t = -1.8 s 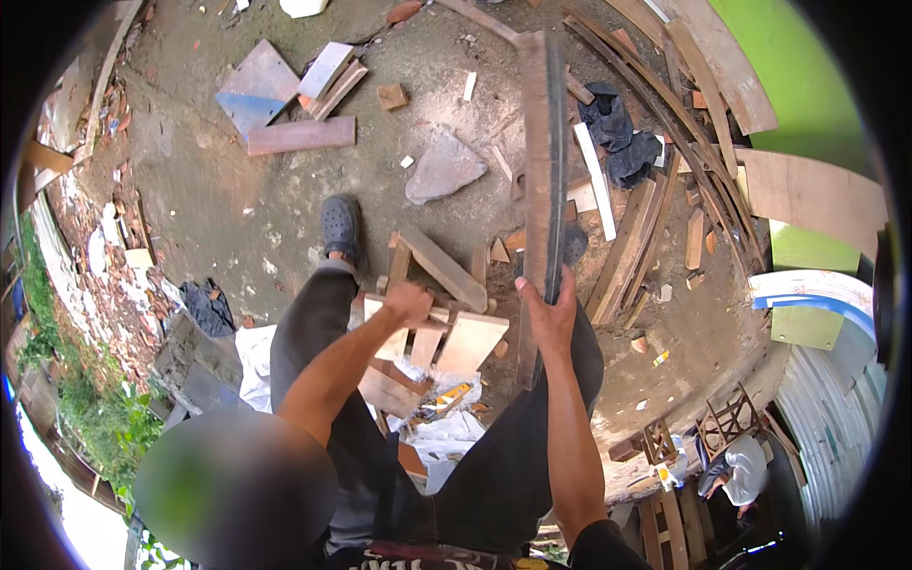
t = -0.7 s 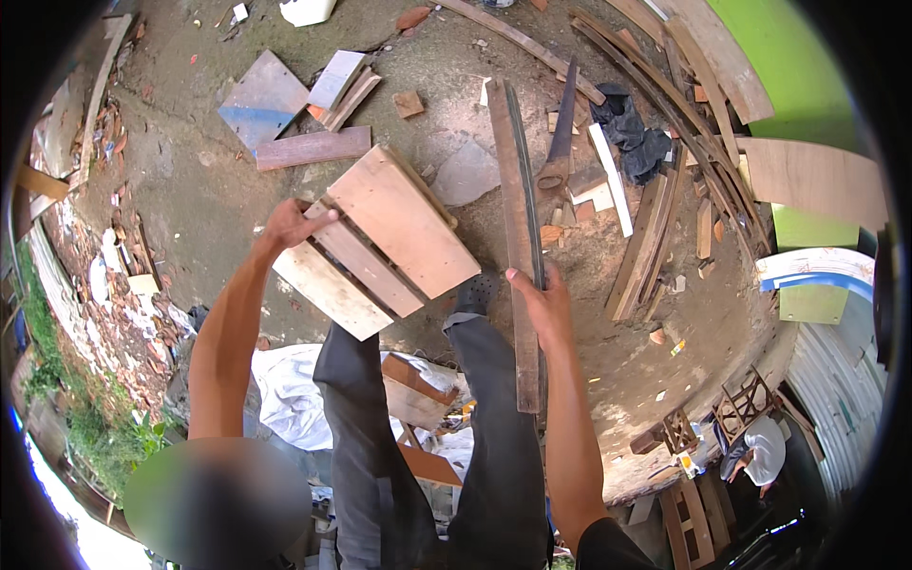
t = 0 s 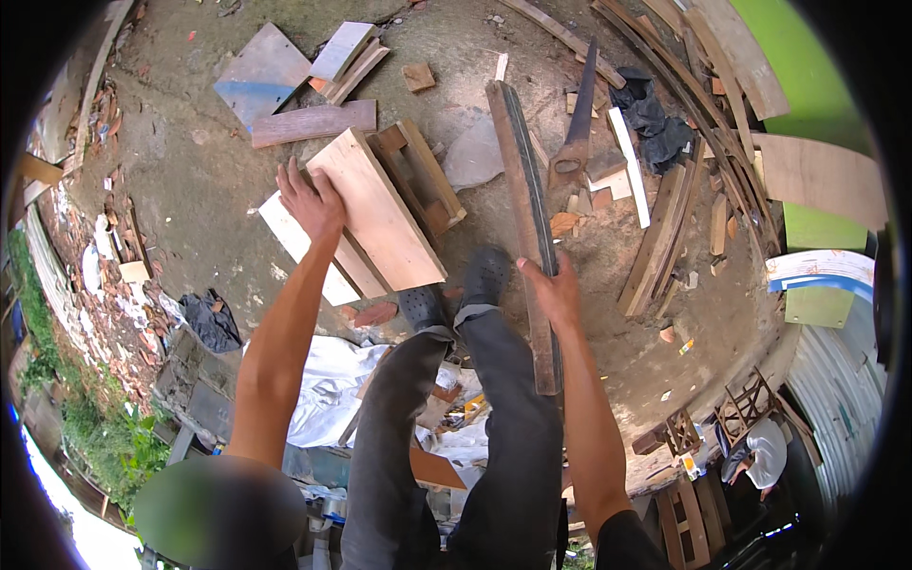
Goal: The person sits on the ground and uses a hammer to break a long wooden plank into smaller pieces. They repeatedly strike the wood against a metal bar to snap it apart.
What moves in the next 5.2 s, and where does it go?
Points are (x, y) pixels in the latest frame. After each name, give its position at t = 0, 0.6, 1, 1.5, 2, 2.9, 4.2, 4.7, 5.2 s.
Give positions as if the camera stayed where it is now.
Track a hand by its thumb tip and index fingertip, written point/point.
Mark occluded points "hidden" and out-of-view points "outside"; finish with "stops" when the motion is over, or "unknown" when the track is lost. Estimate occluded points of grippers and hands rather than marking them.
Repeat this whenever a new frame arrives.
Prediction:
small slatted wooden stool: (365, 214) (356, 189) (358, 153) (358, 163) (359, 139) (343, 142) (338, 143) (361, 168) (362, 172)
metal bar and wooden slat bundle: (529, 232) (526, 114) (493, 119) stops
left hand: (326, 168)/(294, 158) (355, 123)/(313, 125) (379, 77)/(328, 81) (298, 171)/(281, 179) (261, 156)/(268, 147) (256, 146)/(263, 138) (255, 159)/(285, 143) (288, 203)/(304, 185) (324, 180)/(301, 174)
right hand: (523, 260)/(541, 257) (537, 146)/(554, 131) (444, 102)/(455, 114) (423, 123)/(418, 127) (415, 60)/(402, 68) (421, 43)/(423, 52) (364, 197)/(354, 152) (382, 226)/(379, 199) (383, 128)/(423, 86)

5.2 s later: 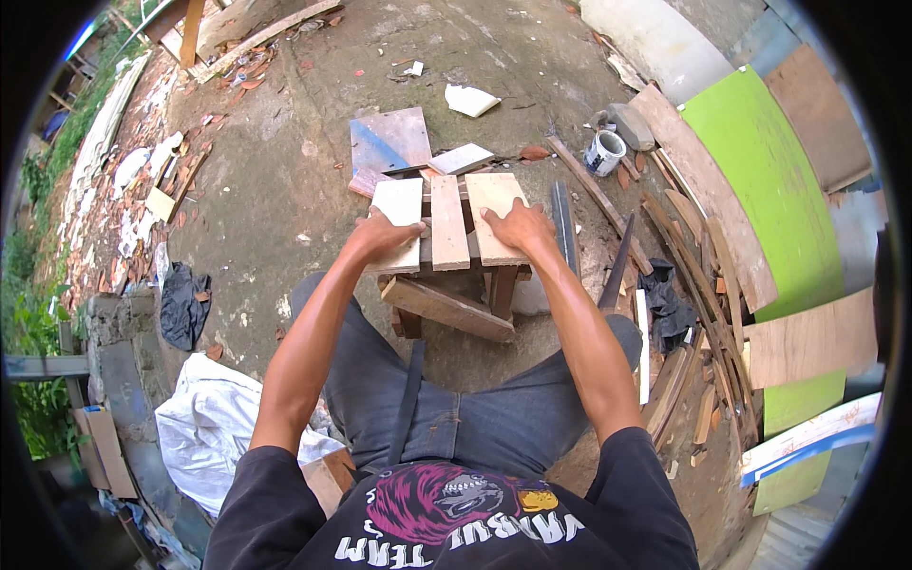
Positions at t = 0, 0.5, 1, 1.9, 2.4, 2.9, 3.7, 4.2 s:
small slatted wooden stool: (447, 242) (446, 244) (442, 241) (411, 249) (401, 266) (397, 262) (413, 295) (413, 291)
left hand: (420, 224)/(395, 216) (425, 223)/(372, 207) (414, 230)/(366, 215) (374, 251)/(349, 191) (369, 251)/(346, 203) (346, 250)/(311, 270) (352, 280)/(342, 290) (335, 264)/(336, 275)
right hand: (488, 213)/(525, 204) (491, 212)/(516, 209) (499, 221)/(508, 215) (461, 276)/(473, 286) (477, 259)/(501, 264) (470, 234)/(482, 235) (489, 297)/(503, 300) (472, 282)/(490, 291)

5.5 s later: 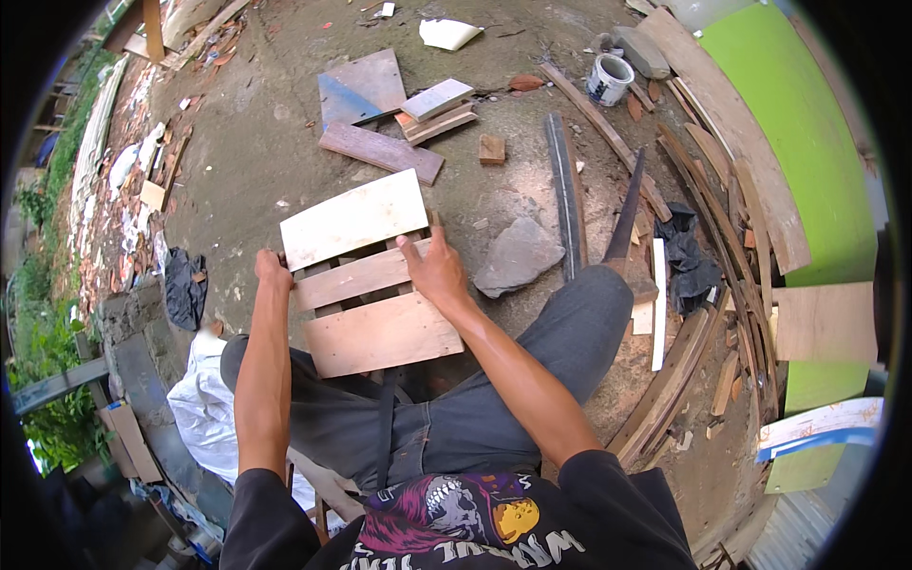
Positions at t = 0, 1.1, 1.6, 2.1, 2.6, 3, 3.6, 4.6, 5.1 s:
small slatted wooden stool: (370, 276) (376, 280) (394, 288) (404, 282) (478, 300) (478, 300) (478, 300) (392, 280) (392, 305)
left hand: (269, 250)/(276, 247) (297, 221)/(290, 246) (398, 217)/(366, 163) (400, 234)/(395, 163) (391, 185)/(387, 164) (387, 209)/(378, 205) (527, 145)/(519, 138) (409, 228)/(401, 171) (394, 260)/(371, 223)
right hand: (403, 243)/(436, 232) (412, 241)/(438, 237) (412, 250)/(433, 239) (593, 127)/(608, 113) (629, 267)/(625, 272) (496, 326)/(514, 328) (546, 328)/(529, 334) (405, 348)/(410, 357) (446, 365)/(443, 387)

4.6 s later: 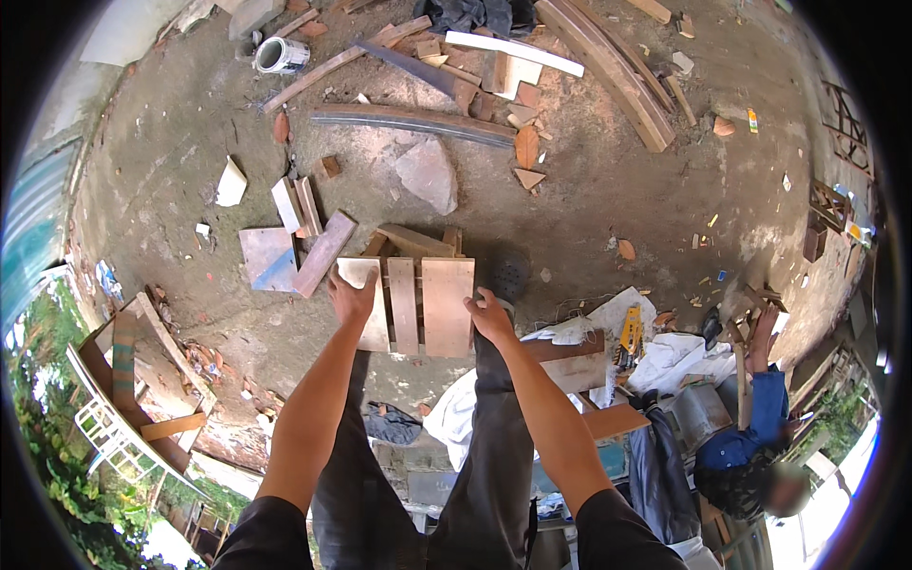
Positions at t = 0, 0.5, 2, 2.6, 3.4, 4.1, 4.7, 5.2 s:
small slatted wooden stool: (409, 296) (427, 301) (466, 251) stops
metal bar and wooden slat bundle: (413, 124) (413, 124) (391, 117) (412, 119) stops
long split-ended wooden plank: (630, 50) (630, 50) (630, 50) (630, 50) (630, 50) (606, 33) (604, 20) outside
left hand: (378, 271)/(337, 264) (399, 285)/(372, 289) (420, 124)/(412, 129) (430, 117)/(420, 111) (450, 138)/(401, 147) (454, 138)/(402, 147) (454, 133)/(402, 143) (447, 118)/(407, 136)
right hand: (465, 296)/(479, 288) (486, 273)/(511, 273) (457, 127)/(472, 119) (488, 120)/(498, 110) (504, 85)/(511, 70) (571, 15)/(589, 6) (588, 15)/(596, 10) outside

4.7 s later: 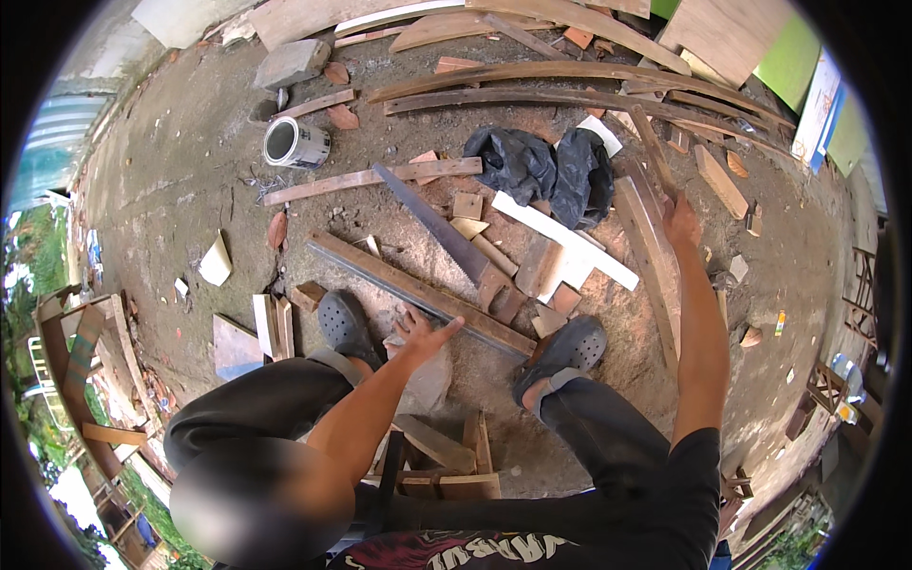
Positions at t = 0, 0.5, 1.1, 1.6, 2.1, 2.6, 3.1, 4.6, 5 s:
long split-ended wooden plank: (677, 207) (642, 220) (590, 223) (398, 263) (401, 313) (393, 398) (465, 346) (344, 405) (354, 459)
left hand: (465, 323)/(404, 305) (462, 306)/(412, 298) (360, 257)/(395, 273) (202, 345)/(233, 324) (163, 312)/(190, 298) (139, 334)/(159, 330) (154, 302)/(177, 314) (184, 384)/(261, 422) (184, 479)/(302, 516)
right hand: (663, 199)/(673, 191) (621, 213)/(640, 172) (762, 189)/(725, 159) (755, 160)/(682, 114) (797, 303)/(708, 204) (737, 382)/(643, 294) (720, 324)/(624, 269) (399, 398)/(386, 329) (408, 429)/(388, 394)

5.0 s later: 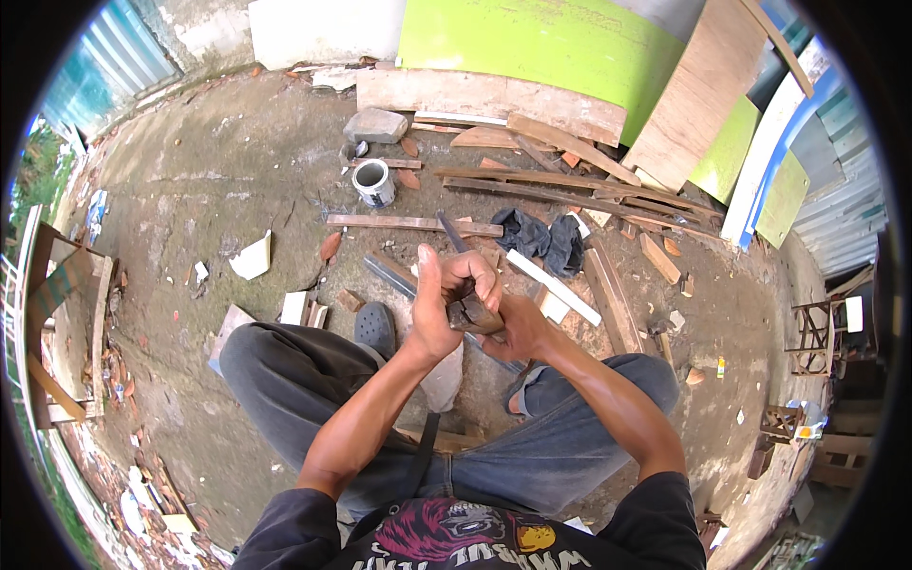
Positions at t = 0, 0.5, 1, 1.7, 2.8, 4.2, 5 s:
long split-ended wooden plank: (477, 313) (479, 326) (474, 317) (417, 266) (446, 290) (593, 312) (617, 295)
hand saw: (455, 237) (455, 237) (455, 237) (455, 237) (455, 237) (496, 279) (570, 286)
left hand: (413, 244)/(478, 299) (418, 263)/(488, 318) (413, 247)/(468, 302) (254, 232)/(291, 225) (308, 245)/(344, 233) (475, 284)/(474, 290) (553, 279)/(548, 285)
right hand: (482, 339)/(478, 306) (479, 341)/(480, 308) (474, 334)/(480, 317) (603, 211)/(509, 208) (496, 286)/(517, 290) (593, 322)/(603, 310) (617, 309)/(632, 300)

